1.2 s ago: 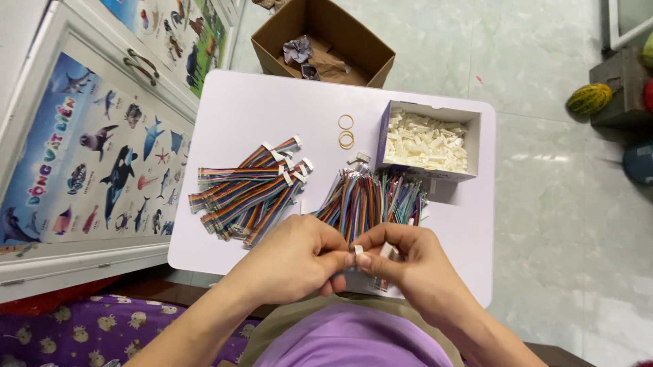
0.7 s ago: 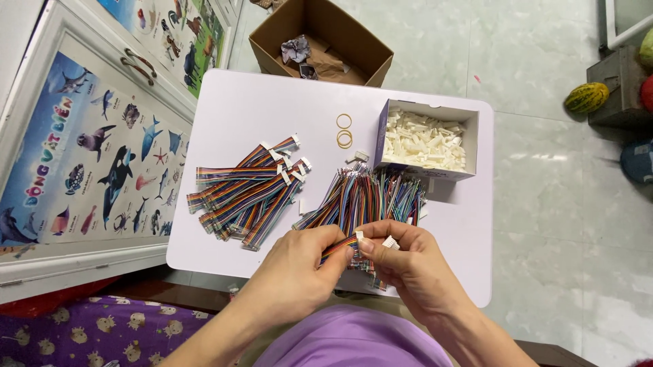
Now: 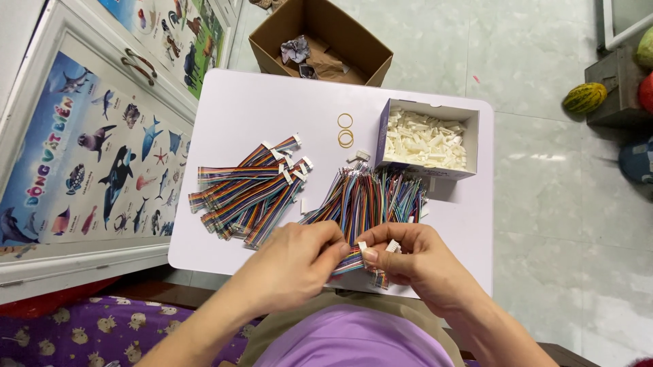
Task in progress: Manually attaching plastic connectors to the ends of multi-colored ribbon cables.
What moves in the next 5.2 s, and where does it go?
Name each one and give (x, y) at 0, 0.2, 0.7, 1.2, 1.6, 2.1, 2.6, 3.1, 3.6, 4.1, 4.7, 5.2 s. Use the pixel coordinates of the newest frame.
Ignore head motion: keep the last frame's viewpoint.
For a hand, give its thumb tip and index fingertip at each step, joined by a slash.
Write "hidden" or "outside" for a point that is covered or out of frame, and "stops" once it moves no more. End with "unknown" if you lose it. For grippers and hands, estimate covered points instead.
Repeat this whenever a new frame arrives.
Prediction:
multi-colored ribbon cable with white connector: (342, 263) (302, 264) (258, 193) stops
multi-colored ribbon cable: hidden hidden hidden hidden (359, 220) (334, 240) (347, 274) (333, 271) (329, 286) (325, 294) (313, 294) (309, 290)
white plastic connector: (393, 246) (386, 247) (388, 252) (390, 258) (391, 262) (385, 283) (381, 270) (378, 257) (374, 243) (366, 258) (375, 256) (374, 255)
left hand: (345, 250)/(336, 255) (343, 240)/(337, 245) (340, 260)/(327, 250) (357, 253)/(347, 252) (359, 253)/(368, 257) (329, 192)/(347, 199) (370, 242)/(379, 250) (361, 232)/(372, 243) (365, 264)/(373, 270) (366, 274)/(374, 282) (359, 274)/(361, 287) (356, 271)/(357, 284)
right hand: (366, 255)/(361, 249) (358, 248)/(352, 244) (380, 230)/(372, 248) (362, 238)/(368, 260) (361, 267)/(367, 281) (350, 294)/(361, 310) (402, 211)/(387, 244) (386, 211)/(364, 214) (381, 244)/(373, 239) (385, 265)/(366, 257) (387, 256)/(374, 253) (387, 260)/(371, 252)

